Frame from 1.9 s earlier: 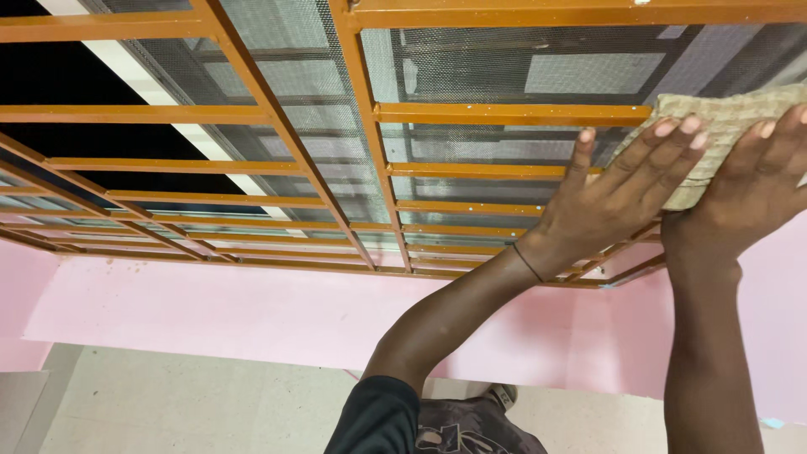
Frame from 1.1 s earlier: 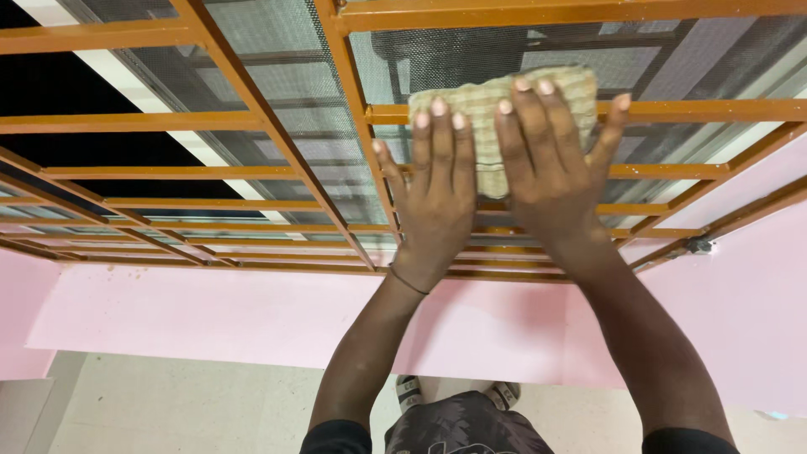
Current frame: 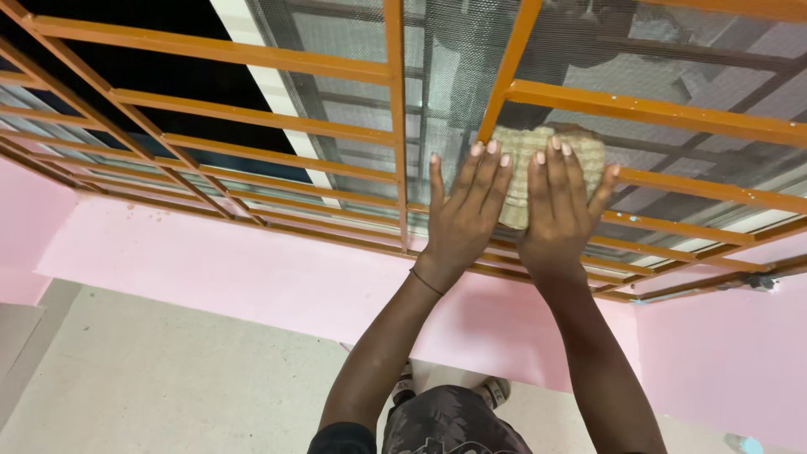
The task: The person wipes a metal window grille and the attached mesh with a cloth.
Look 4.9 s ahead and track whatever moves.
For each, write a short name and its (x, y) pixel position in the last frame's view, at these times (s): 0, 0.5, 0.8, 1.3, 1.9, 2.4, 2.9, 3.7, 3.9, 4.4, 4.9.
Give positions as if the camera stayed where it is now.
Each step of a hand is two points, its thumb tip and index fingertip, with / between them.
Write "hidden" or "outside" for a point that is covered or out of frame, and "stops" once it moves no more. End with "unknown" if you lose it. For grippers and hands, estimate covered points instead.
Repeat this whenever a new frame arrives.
beige checked cloth: (536, 170) (545, 353) (484, 412) (441, 423) (450, 429) (394, 381) (308, 247) (369, 248) (380, 250) (300, 247) (380, 256)
left hand: (494, 189)/(504, 158) (529, 355)/(541, 329) (471, 430)/(485, 403) (431, 436)/(434, 414) (437, 437)/(434, 422) (377, 391)/(381, 382) (294, 256)/(298, 239) (353, 254)/(356, 230) (361, 259)/(369, 234) (289, 260)/(287, 231) (359, 265)/(364, 238)
right hand: (542, 189)/(538, 158) (553, 358)/(552, 333) (486, 429)/(489, 403) (456, 429)/(440, 405) (460, 442)/(444, 413) (409, 392)/(399, 371) (327, 272)/(316, 238) (390, 265)/(382, 236) (394, 269)/(392, 238) (308, 258)/(304, 233) (398, 275)/(393, 244)

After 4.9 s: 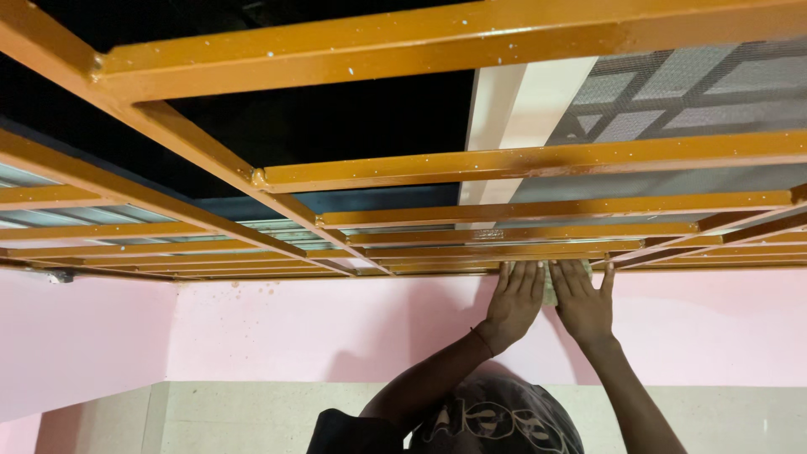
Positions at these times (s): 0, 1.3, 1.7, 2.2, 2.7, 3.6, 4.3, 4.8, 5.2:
beige checked cloth: (549, 280) (521, 274) (440, 281) (546, 266) (457, 273) (459, 278) (472, 268) (534, 275) (417, 273)
left hand: (532, 295)/(535, 265) (508, 277)/(509, 250) (432, 293)/(427, 267) (537, 286)/(542, 262) (446, 288)/(446, 263) (445, 295)/(446, 275) (454, 281)/(457, 253) (513, 292)/(522, 262) (404, 288)/(402, 267)
right hand: (564, 295)/(554, 263) (531, 282)/(525, 258) (443, 285)/(438, 260) (556, 278)/(553, 255) (469, 293)/(456, 262) (472, 293)/(460, 278) (487, 271)/(476, 247) (542, 282)/(546, 255) (428, 277)/(418, 257)

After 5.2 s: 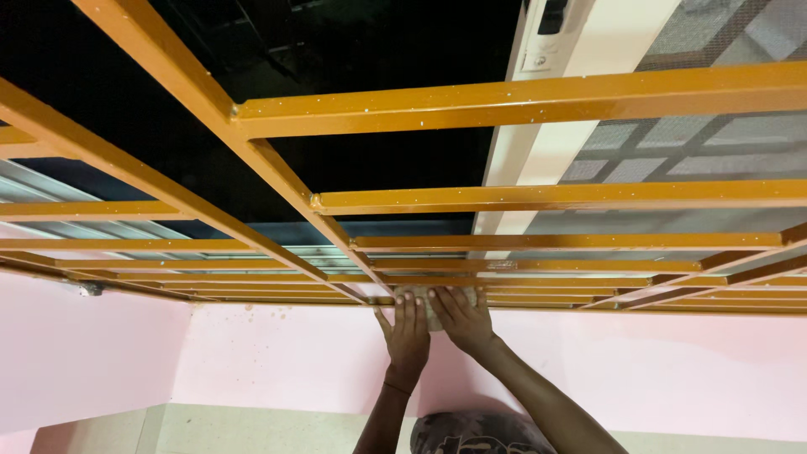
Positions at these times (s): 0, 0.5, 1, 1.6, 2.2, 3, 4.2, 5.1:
beige checked cloth: (434, 306) (544, 306) (542, 302) (494, 300) (569, 302) (592, 296) (474, 268) (494, 278)
left hand: (421, 322)/(419, 300) (530, 313)/(531, 298) (526, 319)/(530, 297) (484, 314)/(480, 293) (552, 320)/(558, 286) (574, 304)/(579, 272) (460, 286)/(457, 264) (469, 295)/(468, 269)
right hand: (445, 311)/(435, 290) (555, 312)/(551, 293) (553, 310)/(552, 288) (505, 306)/(497, 285) (581, 314)/(580, 280) (599, 314)/(593, 274) (482, 273)/(472, 254) (503, 285)/(498, 266)

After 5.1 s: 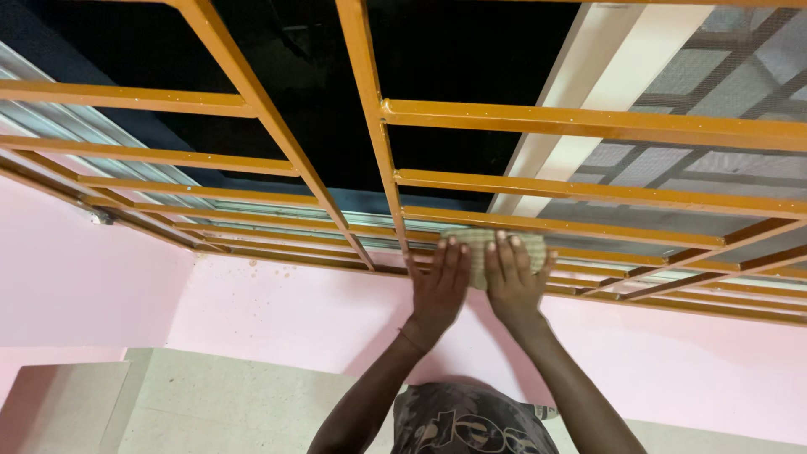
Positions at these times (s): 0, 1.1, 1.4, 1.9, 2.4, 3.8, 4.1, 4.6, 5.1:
beige checked cloth: (485, 255) (506, 262) (462, 256) (614, 269) (489, 224) (539, 226) (663, 231) (496, 206) (569, 209)
left hand: (458, 269)/(461, 243) (482, 280)/(487, 258) (439, 273)/(442, 253) (589, 294)/(600, 268) (456, 238)/(461, 210) (518, 240)/(516, 216) (639, 258)/(645, 224) (461, 222)/(467, 192) (538, 228)/(544, 197)
right hand: (493, 263)/(491, 243) (511, 270)/(510, 251) (469, 269)/(469, 249) (624, 280)/(626, 264) (499, 231)/(496, 211) (543, 237)/(546, 217) (669, 252)/(674, 229) (507, 225)/(504, 185) (586, 224)/(579, 191)

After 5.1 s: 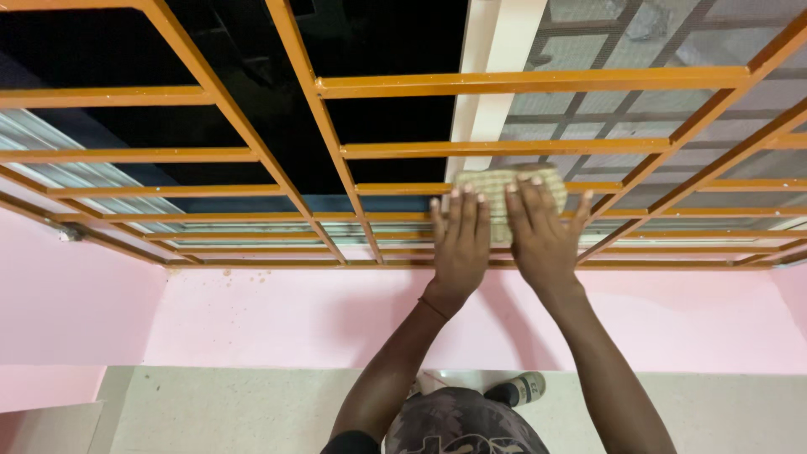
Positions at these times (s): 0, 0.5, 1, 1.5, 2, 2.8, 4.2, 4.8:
beige checked cloth: (504, 202) (650, 187) (396, 172) (590, 164) (555, 232) (487, 432) (405, 398) (385, 278)
left hand: (479, 224)/(479, 193) (609, 228)/(622, 190) (364, 197)/(357, 173) (555, 198)/(557, 163) (536, 263)/(536, 234) (484, 452)/(485, 417) (389, 403)/(398, 391) (370, 287)/(378, 265)
right hand: (523, 214)/(510, 184) (628, 204)/(654, 183) (401, 192)/(392, 163) (609, 173)/(596, 146) (572, 264)/(559, 230) (504, 442)/(491, 412) (427, 405)/(412, 387) (405, 294)/(388, 266)

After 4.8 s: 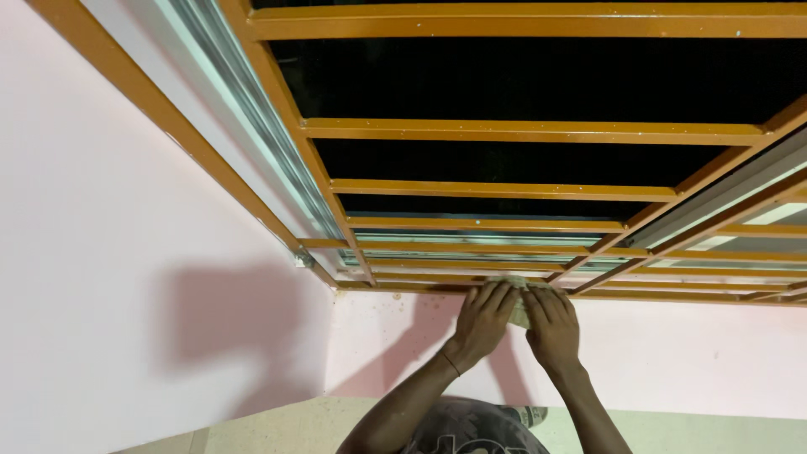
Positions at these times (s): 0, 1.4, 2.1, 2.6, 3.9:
beige checked cloth: (520, 301) (386, 295) (508, 308) (405, 299) (410, 294)
left hand: (501, 310)/(514, 288) (370, 313)/(373, 283) (497, 319)/(501, 285) (390, 316)/(392, 284) (399, 306)/(403, 283)
right hand: (539, 320)/(525, 290) (400, 308)/(390, 280) (521, 327)/(516, 294) (427, 315)/(413, 282) (425, 309)/(419, 284)

